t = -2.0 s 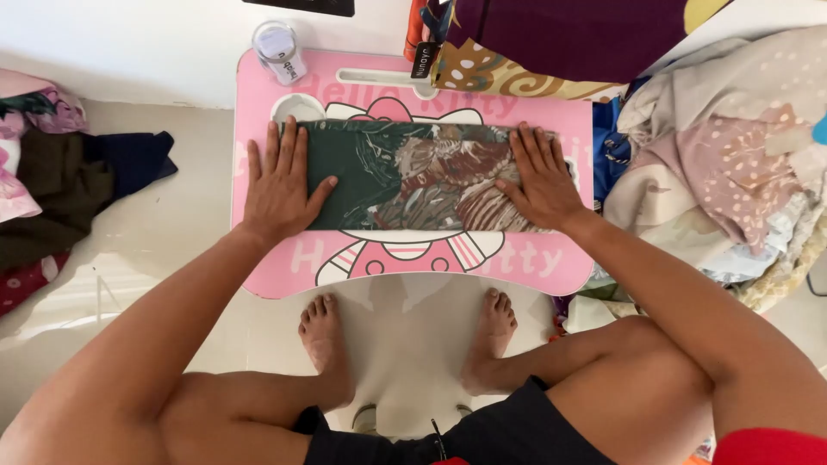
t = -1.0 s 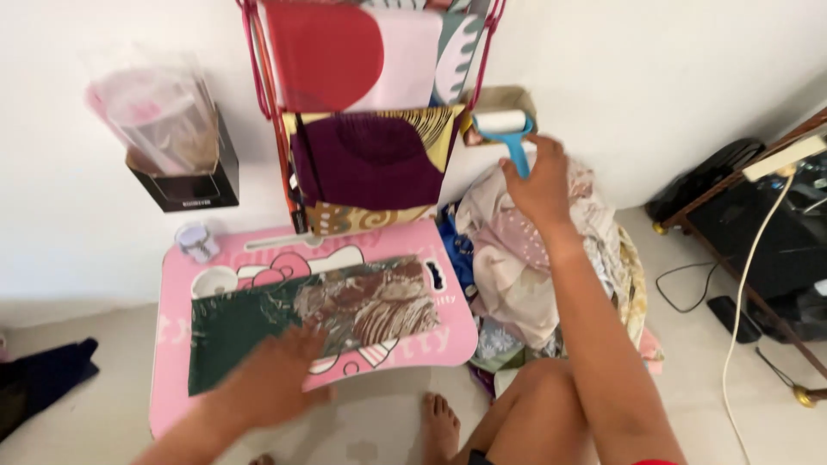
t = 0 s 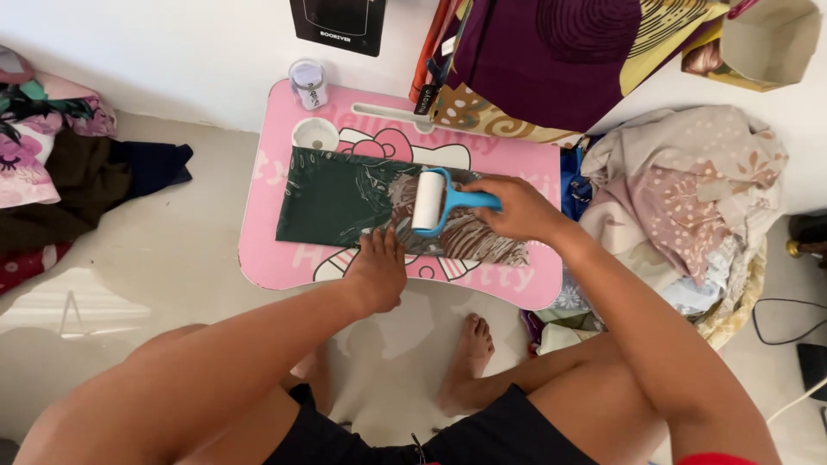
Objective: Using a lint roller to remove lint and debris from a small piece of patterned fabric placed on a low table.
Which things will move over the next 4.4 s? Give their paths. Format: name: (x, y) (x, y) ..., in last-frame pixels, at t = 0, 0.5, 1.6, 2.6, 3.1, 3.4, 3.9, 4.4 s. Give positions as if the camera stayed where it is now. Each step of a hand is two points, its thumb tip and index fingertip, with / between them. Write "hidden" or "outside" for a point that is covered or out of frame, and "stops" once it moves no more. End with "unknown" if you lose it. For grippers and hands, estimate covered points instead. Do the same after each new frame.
blue-handled lint roller: (443, 200) (514, 200) (318, 192) (366, 188) (314, 195) (307, 157) (350, 167) (477, 177)
left hand: (395, 302)/(396, 246) (387, 289)/(391, 240) (407, 321)/(407, 307) (292, 193)/(283, 190) (280, 147)/(248, 123) (279, 122)/(239, 103) (322, 206)/(315, 167) (327, 223)/(316, 205)
right hand: (477, 212)/(465, 192) (553, 206)/(540, 192) (343, 215)/(333, 189) (369, 222)/(364, 193) (313, 229)/(314, 209) (296, 191)/(295, 167) (367, 179)/(358, 156) (503, 179)/(495, 164)

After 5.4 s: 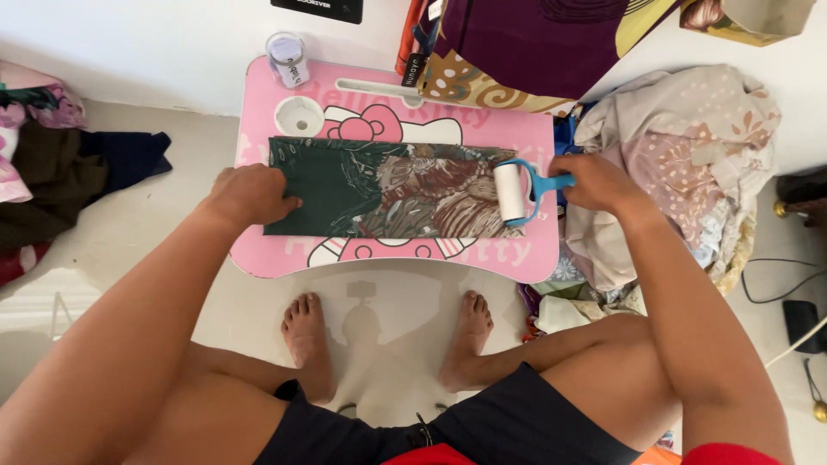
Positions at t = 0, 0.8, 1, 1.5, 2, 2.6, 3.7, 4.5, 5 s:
blue-handled lint roller: (525, 190) (491, 166) (526, 169) (339, 177) (297, 173) (266, 156) (291, 190) (506, 197) (431, 173)
left hand: (293, 202)/(270, 206) (287, 190)/(274, 165) (286, 188)/(276, 162) (270, 162)/(270, 143) (240, 150)/(214, 107) (237, 150)/(202, 108) (253, 160)/(222, 120) (289, 201)/(287, 169) (339, 218)/(323, 169)
right hand: (569, 190)/(549, 176) (534, 170)/(518, 158) (570, 173)/(556, 160) (378, 190)/(360, 170) (322, 198)/(317, 172) (284, 185)/(282, 163) (330, 201)/(311, 183) (551, 201)/(539, 188) (470, 177)/(455, 161)

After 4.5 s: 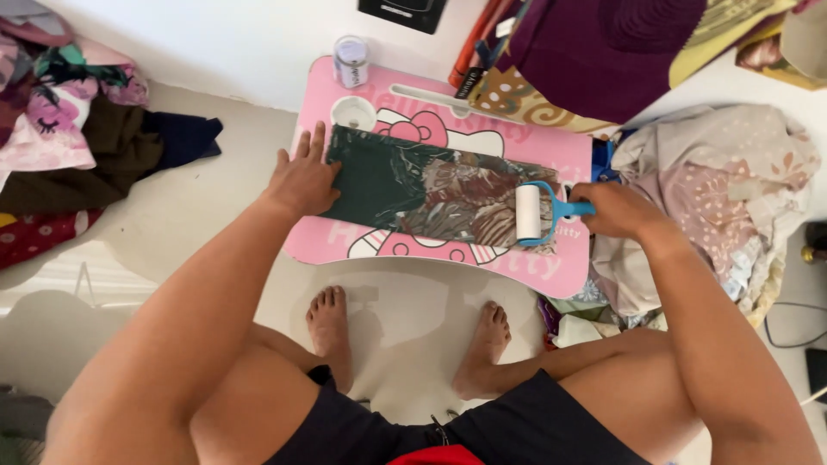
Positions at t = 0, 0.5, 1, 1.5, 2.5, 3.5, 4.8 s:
blue-handled lint roller: (543, 212) (474, 181) (572, 205) (529, 231) (536, 179) (445, 213) (355, 166)
left hand: (337, 192)/(337, 163) (382, 213)/(371, 166) (368, 213)/(353, 168) (362, 212)/(347, 167) (417, 256)/(420, 211) (360, 225)/(345, 178) (291, 171)/(298, 158)
right hand: (587, 220)/(576, 207) (510, 189)/(498, 172) (610, 223)/(601, 204) (570, 244)/(553, 227) (543, 208)/(547, 184) (455, 243)/(455, 218) (367, 202)/(370, 174)

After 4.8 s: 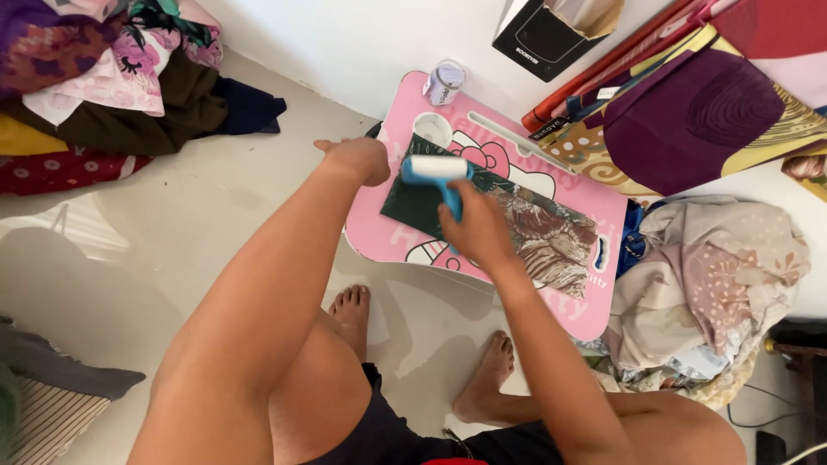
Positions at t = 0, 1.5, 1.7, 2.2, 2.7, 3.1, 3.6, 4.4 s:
blue-handled lint roller: (439, 176) (527, 240) (581, 260) (544, 215) (535, 210) (607, 254) (654, 270) outside
left hand: (367, 163)/(372, 153) (386, 175)/(381, 153) (379, 189)/(372, 153) (424, 180)/(429, 143) (398, 201)/(405, 160) (398, 199)/(408, 156) (388, 197)/(401, 164) (392, 183)/(406, 159)
right hand: (442, 211)/(448, 187) (558, 251)/(545, 234) (612, 276)/(603, 256) (573, 231)/(566, 211) (565, 225)/(556, 205) (631, 278)/(628, 258) (676, 296)/(678, 273) outside

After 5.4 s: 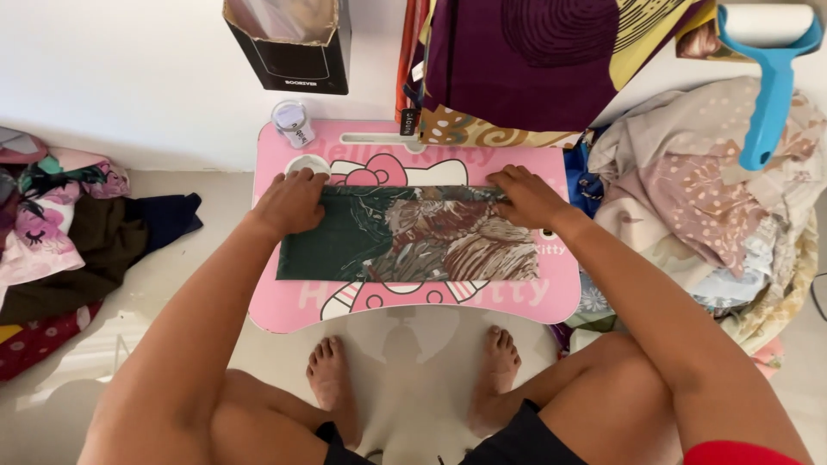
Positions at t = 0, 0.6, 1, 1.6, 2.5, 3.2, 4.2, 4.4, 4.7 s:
blue-handled lint roller: (771, 58) (771, 58) (771, 58) (771, 58) (771, 58) (771, 58) (369, 232) (319, 259) (294, 206)
folded green and brown patterned fabric: (407, 234) (408, 229) (410, 196) (413, 225) stops
left hand: (319, 208)/(320, 178) (301, 198)/(303, 189) (280, 205)/(278, 201) (330, 256)/(321, 217) (322, 256)/(307, 216) (322, 252)/(305, 211) (248, 228)/(231, 223) (246, 216)/(230, 209) (253, 213)/(244, 203)
right hand: (497, 210)/(491, 182) (509, 206)/(507, 198) (538, 208)/(541, 204) (507, 255)/(508, 224) (497, 231)/(512, 189) (771, 137)/outside (392, 265)/(393, 228) (337, 289)/(330, 259) (309, 237)/(309, 210)

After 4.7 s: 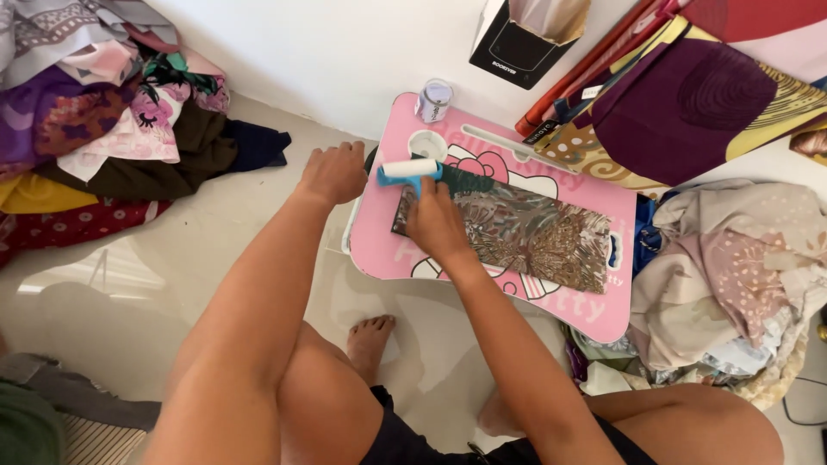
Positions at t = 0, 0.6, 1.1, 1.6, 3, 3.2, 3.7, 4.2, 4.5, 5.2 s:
blue-handled lint roller: (412, 176) (466, 216) (430, 210) (487, 231) (549, 247) (583, 254) (503, 242) (616, 269) (534, 228) (605, 236)
left hand: (359, 170)/(352, 158) (387, 184)/(369, 157) (402, 187)/(393, 153) (399, 228)/(409, 186) stops
right hand: (416, 207)/(423, 184) (500, 230)/(486, 210) (467, 222)/(451, 204) (498, 258)/(501, 233) (594, 259)/(570, 240) (628, 264)/(607, 249) (542, 257)/(515, 235) (655, 286)/(631, 266) (571, 242)/(546, 220) (643, 253)/(633, 236)

